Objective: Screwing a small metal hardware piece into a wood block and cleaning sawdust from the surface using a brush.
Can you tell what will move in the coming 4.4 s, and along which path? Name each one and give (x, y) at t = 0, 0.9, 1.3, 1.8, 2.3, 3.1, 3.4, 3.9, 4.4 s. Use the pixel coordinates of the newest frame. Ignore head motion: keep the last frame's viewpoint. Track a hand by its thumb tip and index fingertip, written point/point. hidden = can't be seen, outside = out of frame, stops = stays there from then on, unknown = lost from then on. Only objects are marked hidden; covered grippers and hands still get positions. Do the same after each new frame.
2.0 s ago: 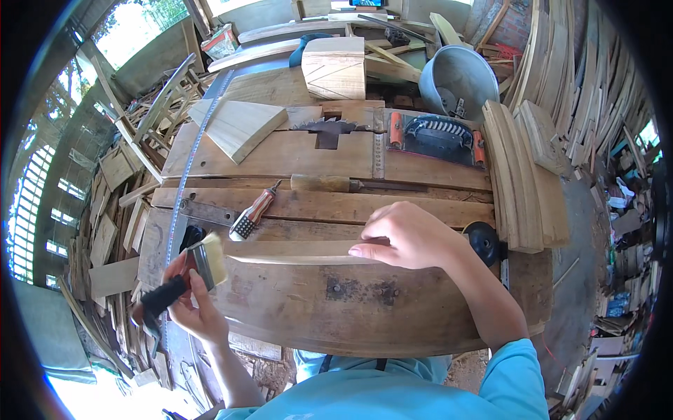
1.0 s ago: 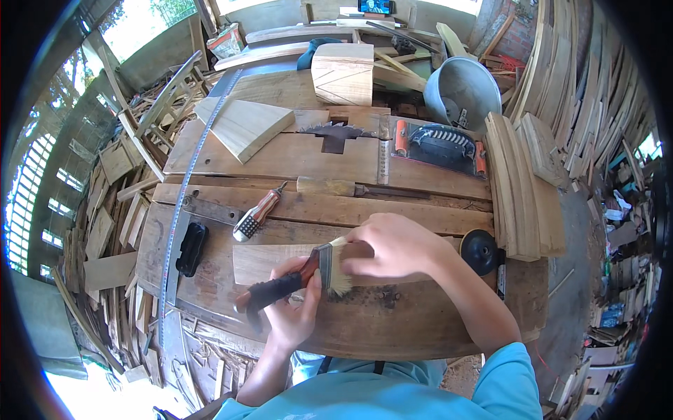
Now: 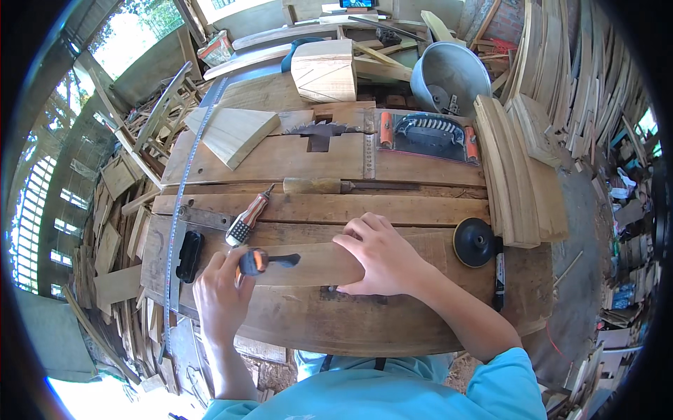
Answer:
paintbrush with orange and black handle: (252, 262) (323, 271) (230, 266) (293, 265) (384, 231) (370, 244) (375, 232) (399, 222) (456, 224)
left hand: (247, 271)/(243, 253) (345, 273)/(347, 259) (240, 265)/(236, 253) (293, 273)/(295, 252) (369, 277)/(362, 235) (340, 287)/(322, 236) (345, 286)/(323, 236) (347, 285)/(324, 236) (358, 284)/(328, 248)
right hand: (343, 286)/(339, 242) (347, 289)/(328, 234) (345, 290)/(324, 237) (344, 295)/(323, 239) (374, 224)/(375, 223) (354, 246)/(358, 242) (363, 222)/(368, 226) (376, 222)/(387, 223) (429, 206)/(438, 216)

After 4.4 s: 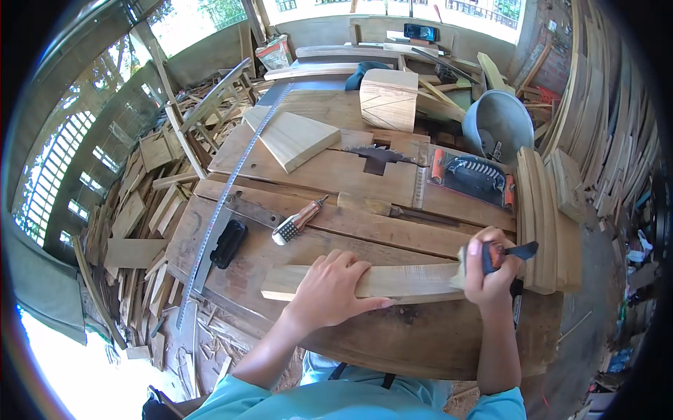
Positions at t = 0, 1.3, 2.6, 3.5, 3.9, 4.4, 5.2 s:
paintbrush with orange and black handle: (488, 258) (375, 227) (226, 260) (264, 248) (319, 253) (296, 261) (328, 290)
curved wooden plank: (373, 282) (368, 264) (372, 281) (365, 274) (369, 275) (366, 281) (371, 286)
left hand: (389, 301)/(367, 263) (378, 274)/(374, 228) (247, 265)/(237, 244) (294, 256)/(279, 224) (347, 270)/(332, 232) (317, 274)/(309, 242) (350, 299)/(339, 265)
right hand: (468, 240)/(474, 250) (358, 223)/(375, 222) (379, 297)/(390, 273) (373, 298)/(371, 261) (373, 296)/(370, 263) (373, 295)/(360, 270) (373, 300)/(362, 277)

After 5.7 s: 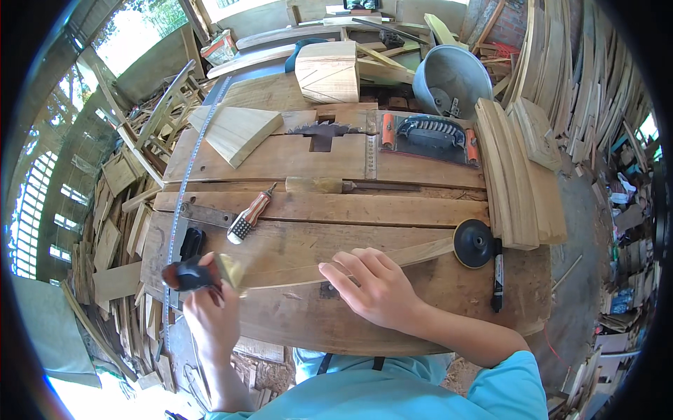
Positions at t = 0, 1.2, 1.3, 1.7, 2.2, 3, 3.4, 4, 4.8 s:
paintbrush with orange and black handle: (203, 274) (464, 223) (434, 229) (386, 256) (328, 276) (467, 229) (476, 232) (480, 192) (385, 125)
curved wooden plank: (332, 272) (341, 268) (342, 268) (341, 270) (338, 270) (343, 270) (346, 281) (349, 289) (343, 279)
left hand: (220, 284)/(214, 260) (361, 286)/(351, 254) (358, 284)/(348, 259) (356, 279)/(342, 265) (343, 274)/(337, 268) (362, 278)/(347, 262) (363, 295)/(351, 272) (359, 312)/(357, 284) (363, 300)/(360, 262)
right hand: (342, 280)/(326, 265) (446, 225)/(455, 220) (428, 232)/(427, 224) (365, 259)/(369, 246) (329, 271)/(331, 254) (454, 226)/(451, 226) (467, 229)/(458, 231) (485, 175)/(481, 173) (376, 117)/(392, 114)

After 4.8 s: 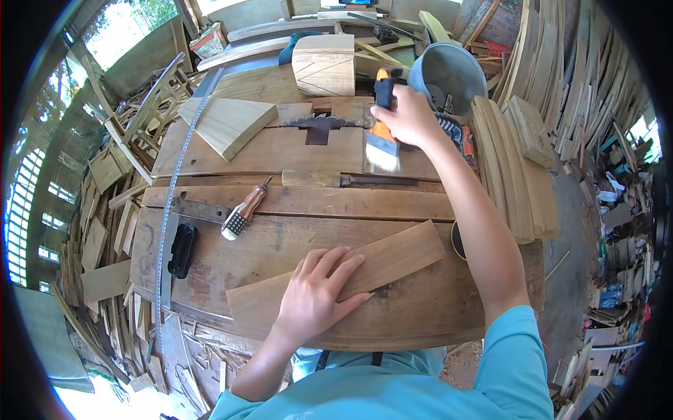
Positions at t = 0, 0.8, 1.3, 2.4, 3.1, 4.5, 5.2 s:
paintbrush with orange and black handle: (384, 119) (381, 94) (376, 88) (338, 115) (356, 139) stops
curved wooden plank: (342, 274) (339, 277) (337, 278) (336, 277) (353, 271) (373, 302) (391, 296)
black marker pen: (496, 265) (496, 265) (496, 265) (496, 265) (496, 265) (403, 244) (399, 265)
right hand: (374, 110)/(389, 108) (372, 70)/(385, 85) (366, 75)/(383, 80) (344, 127)/(339, 117) (506, 196)/(509, 184) (416, 255)/(411, 234) (430, 333)/(415, 300)

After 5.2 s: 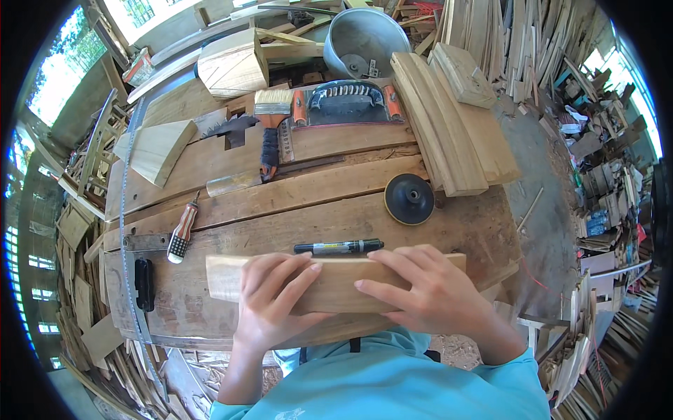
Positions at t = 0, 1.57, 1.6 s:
curved wooden plank: (336, 282) (434, 109) (433, 109)
left hand: (323, 312)/(317, 272) (236, 282)/(221, 263) (223, 281)/(208, 262)
right hand: (391, 312)/(360, 283) (446, 144)/(461, 115) (446, 147)/(462, 116)

